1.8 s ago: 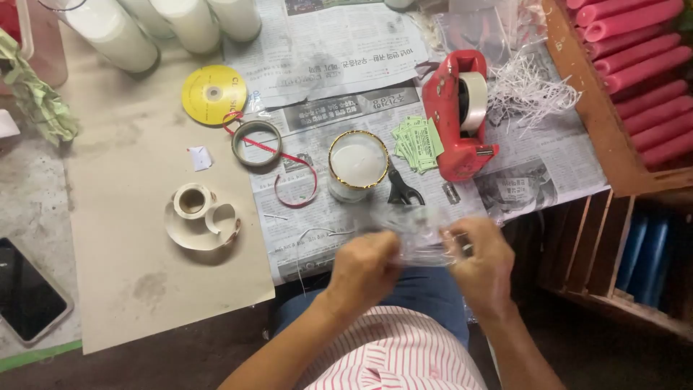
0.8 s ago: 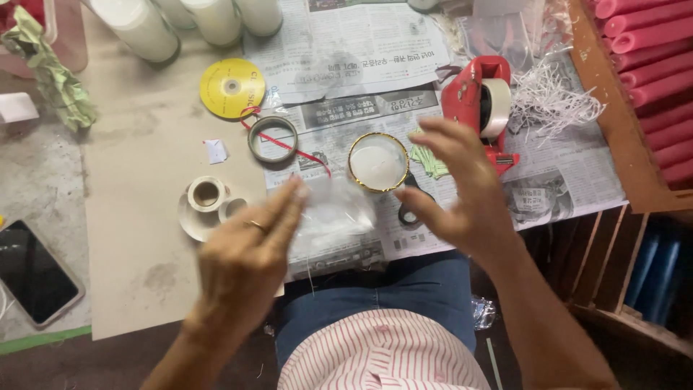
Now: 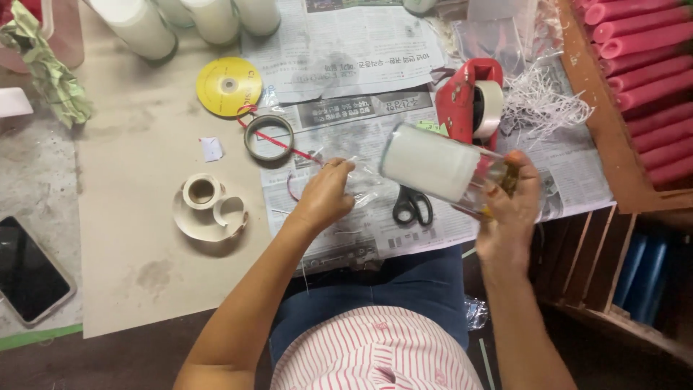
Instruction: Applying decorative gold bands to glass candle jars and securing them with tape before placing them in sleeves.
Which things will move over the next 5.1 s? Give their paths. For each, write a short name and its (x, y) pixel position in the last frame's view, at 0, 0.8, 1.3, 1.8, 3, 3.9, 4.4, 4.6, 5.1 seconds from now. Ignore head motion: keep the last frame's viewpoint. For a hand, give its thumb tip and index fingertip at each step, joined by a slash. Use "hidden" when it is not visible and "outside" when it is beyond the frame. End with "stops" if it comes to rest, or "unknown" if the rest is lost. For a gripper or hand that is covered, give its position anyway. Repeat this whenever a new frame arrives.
gold-banded glass candle jar: (444, 169) (378, 162) (360, 144) (360, 144) (344, 164) (360, 169) (370, 179) stops
clear plastic sleeve: (357, 184) (360, 174) (360, 169) (364, 122) (342, 153) (345, 166) (352, 180) stops
left hand: (346, 201)/(353, 170) (351, 181)/(361, 141) (336, 172)/(336, 172) (319, 105)/(323, 103) (363, 92)/(333, 107) (249, 133)/(267, 155) (250, 167)/(253, 167) (297, 223)/(280, 183) (270, 164)/(256, 173)
right hand: (482, 182)/(514, 152) (359, 183)/(386, 126) (389, 165)/(386, 159) (422, 115)/(419, 110) (426, 125)/(415, 127) (442, 159)/(441, 165) (446, 169)/(448, 173) stops

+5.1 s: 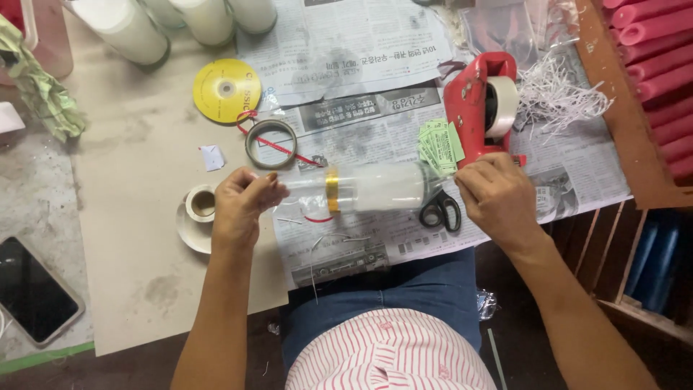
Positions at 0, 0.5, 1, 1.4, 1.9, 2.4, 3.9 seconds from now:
left hand: (275, 174)/(261, 183) (348, 188)/(342, 187) (342, 199)/(344, 179) (343, 188)/(335, 196) (340, 189)/(332, 199) (337, 189)/(327, 196) (339, 209)/(343, 177)
right hand: (458, 175)/(459, 180) (454, 186)/(455, 187) (410, 195)/(410, 174) (414, 185)/(412, 185) (406, 204)/(409, 166) (417, 187)/(422, 185) (511, 150)/(509, 147)

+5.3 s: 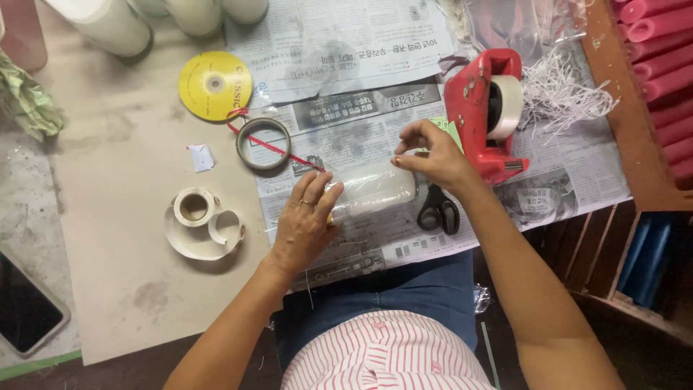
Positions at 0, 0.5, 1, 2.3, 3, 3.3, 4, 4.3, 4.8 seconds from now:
gold-banded glass candle jar: (370, 192) (374, 190) (374, 191) (367, 198) (400, 182) (390, 176) (388, 195) (389, 193) (390, 187)
clear plastic sleeve: (364, 194) (366, 192) (368, 194) (358, 201) (397, 186) (389, 179) (384, 206) (384, 206) (386, 200)
left hand: (335, 216)/(342, 184) (337, 218)/(340, 181) (336, 217)/(340, 181) (345, 223)/(320, 177) (408, 191)/(381, 161) (382, 213)/(364, 157) (394, 169)/(398, 153) (388, 194)/(400, 171) (403, 190)/(395, 169)
right hand: (393, 163)/(401, 137) (530, 146)/(532, 145) (524, 181)/(522, 183) (338, 167)/(340, 154) (385, 208)/(387, 200) (378, 219)/(403, 166) (392, 203)/(393, 191) (398, 185)/(394, 179) (523, 150)/(525, 146)

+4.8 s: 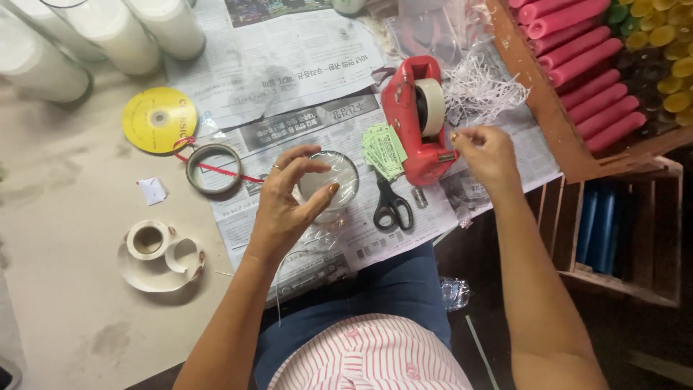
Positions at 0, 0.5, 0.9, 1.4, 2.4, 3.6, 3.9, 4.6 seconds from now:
left hand: (338, 187)/(328, 170) (338, 182)/(329, 169) (338, 183)/(330, 170) (334, 178)/(330, 172) (327, 177)/(325, 176) (320, 179)/(317, 161) (277, 192)/(281, 161) (299, 203)/(357, 211)
right hand: (452, 141)/(454, 137) (454, 168)/(454, 172) (438, 175)/(446, 183) (379, 198)/(381, 185) (462, 118)/(464, 120) (436, 194)/(428, 192) (340, 187)/(335, 178) (316, 149)/(302, 164)

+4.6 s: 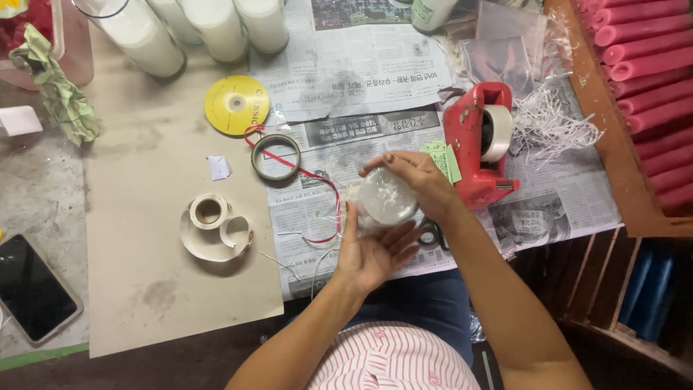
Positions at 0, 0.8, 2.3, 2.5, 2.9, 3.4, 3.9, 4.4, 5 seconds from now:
clear plastic sleeve: (378, 200) (390, 188) (398, 185) (398, 185) (398, 185) (398, 185) (398, 185) (398, 185) (405, 188)
thin white tie string: (319, 262) (319, 262) (337, 267) (338, 265) (337, 258) (359, 256) (378, 247) (473, 225) (422, 180)
left hand: (349, 201)/(400, 220) (401, 223)/(384, 160) (317, 254)/(330, 246) (327, 254)/(336, 255) (343, 259)/(345, 255) (357, 251)/(352, 253) (376, 246)/(369, 246) (382, 220)/(354, 172) (400, 184)/(407, 178)
right hand: (381, 153)/(363, 165) (383, 220)/(419, 149) (468, 223)/(468, 206) (448, 239)/(446, 223) (398, 252)/(389, 244) (374, 267)/(369, 275) (412, 281)/(392, 281) (448, 237)/(441, 215) (393, 204)/(395, 188)

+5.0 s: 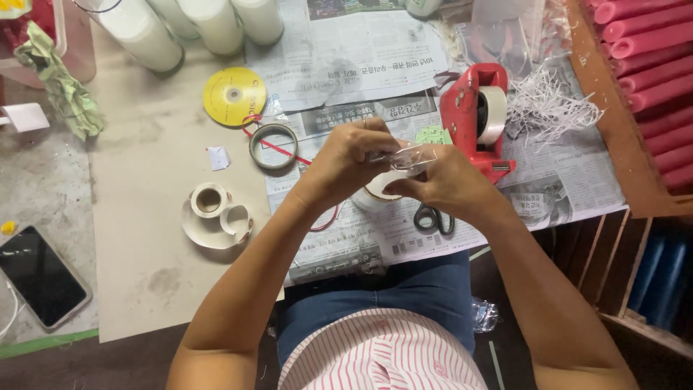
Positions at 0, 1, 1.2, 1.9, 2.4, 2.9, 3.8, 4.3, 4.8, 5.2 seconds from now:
gold-banded glass candle jar: (381, 184) (381, 184) (381, 184) (381, 184) (381, 184) (381, 184) (394, 171) (582, 233) (476, 270) (400, 190)
clear plastic sleeve: (394, 169) (396, 170) (398, 171) (393, 172) (402, 174) (405, 175) (404, 165) (651, 190) (543, 230) (408, 183)
thin white tie string: (414, 163) (398, 166) (402, 166) (402, 160) (420, 173) (401, 150) (404, 174) (399, 169) (393, 164) (388, 158)
left hand: (393, 168)/(399, 161) (410, 176)/(398, 177) (406, 174)/(401, 173) (402, 167)/(397, 175) (400, 168)/(399, 174) (397, 164)/(394, 174) (392, 161)/(394, 169) (549, 269)/(536, 282) (464, 284)/(445, 295) (404, 179)/(404, 190)
right hand: (386, 188)/(389, 173) (393, 170)/(397, 173) (403, 172)/(402, 169) (405, 147)/(435, 184) (429, 156)/(423, 158) (402, 155)/(400, 152) (419, 201)/(414, 204) (364, 294)/(367, 310) (473, 225)/(443, 215) (398, 151)/(385, 156)

